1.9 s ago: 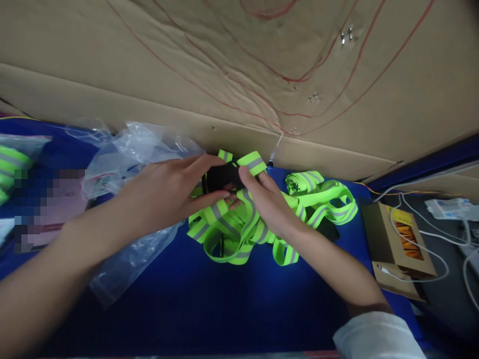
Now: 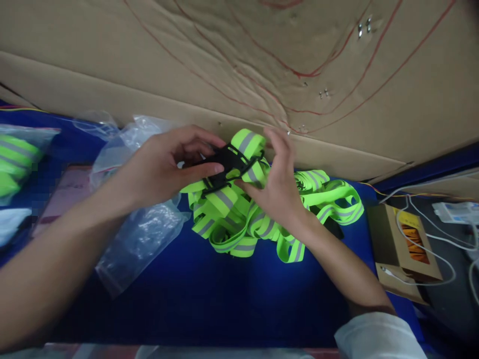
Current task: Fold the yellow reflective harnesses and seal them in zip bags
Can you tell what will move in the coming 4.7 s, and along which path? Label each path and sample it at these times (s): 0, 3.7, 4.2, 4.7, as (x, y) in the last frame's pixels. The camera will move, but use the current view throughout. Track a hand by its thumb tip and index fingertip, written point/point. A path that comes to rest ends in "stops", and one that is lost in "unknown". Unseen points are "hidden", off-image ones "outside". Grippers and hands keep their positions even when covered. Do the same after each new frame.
yellow reflective harness with black buckle: (228, 189) (243, 244) (236, 231) (232, 223)
right hand: (239, 180)/(256, 133) outside unknown

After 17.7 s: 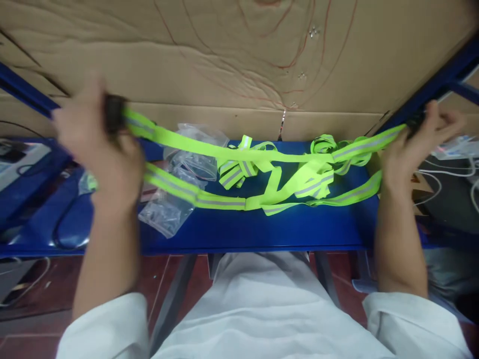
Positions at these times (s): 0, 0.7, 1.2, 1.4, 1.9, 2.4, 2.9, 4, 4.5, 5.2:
yellow reflective harness with black buckle: (269, 184) (273, 171) (276, 147) (275, 146) (274, 148) (271, 142) (267, 157) (271, 145) (285, 130) (261, 148)
left hand: (139, 123)/(101, 80) (264, 97)/(259, 53) (300, 136)/(286, 17) (287, 122)/(298, 18) (299, 76)/(284, 73) (291, 88)/(287, 86) (285, 126)/(287, 103) (299, 141)/(301, 122) (310, 149)/(307, 153) (283, 150)/(282, 146)
right hand: (403, 133)/(425, 100) (298, 86)/(298, 37) (298, 78)/(316, 12) (300, 70)/(328, 3) (279, 88)/(284, 32) (287, 67)/(282, 83) (276, 96)/(270, 69) (274, 77)/(279, 94) (309, 55)/(314, 76) (252, 146)/(251, 92)

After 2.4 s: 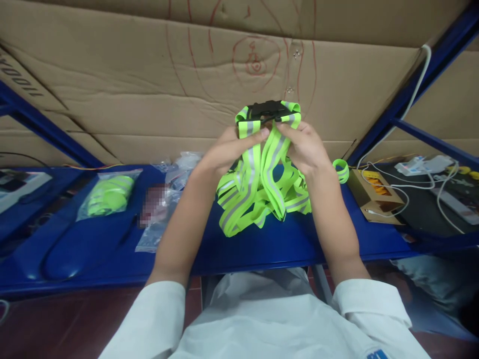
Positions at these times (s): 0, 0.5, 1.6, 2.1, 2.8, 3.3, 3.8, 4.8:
yellow reflective harness with black buckle: (263, 168) (261, 179) (263, 170) (273, 159) (255, 172) (271, 155) (254, 176) (255, 168)
left hand: (275, 133)/(272, 129) (273, 156)/(274, 139) (284, 166)/(285, 152) (292, 172)/(292, 175) (273, 174)/(272, 170) (287, 180)/(287, 167) (281, 177)/(280, 169) (277, 175)/(278, 171)
right hand: (271, 120)/(269, 127) (265, 137)/(260, 120) (263, 126)/(267, 134) (285, 115)/(290, 124) (248, 171)/(247, 133) (277, 114)/(278, 122) (255, 150)/(251, 142) (260, 138)/(263, 133)

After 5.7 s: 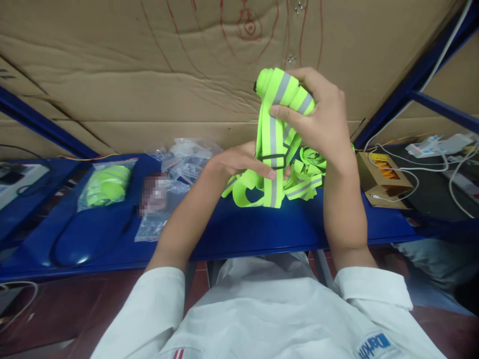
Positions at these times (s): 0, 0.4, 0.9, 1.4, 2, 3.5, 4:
yellow reflective harness with black buckle: (275, 130) (277, 120) (270, 105) (266, 118) (258, 121) (267, 97) (265, 95)
left hand: (279, 180)/(285, 170) (278, 171)/(279, 152) (269, 160)/(271, 143) (267, 158)/(268, 139) (264, 148)/(265, 136) (255, 95)/(273, 89) (270, 100)/(280, 78)
right hand: (271, 109)/(277, 85) (283, 86)/(273, 108) (278, 100)/(276, 69) (270, 86)/(268, 111) (243, 130)/(252, 120) (263, 88)/(263, 89) (255, 89)/(249, 88)

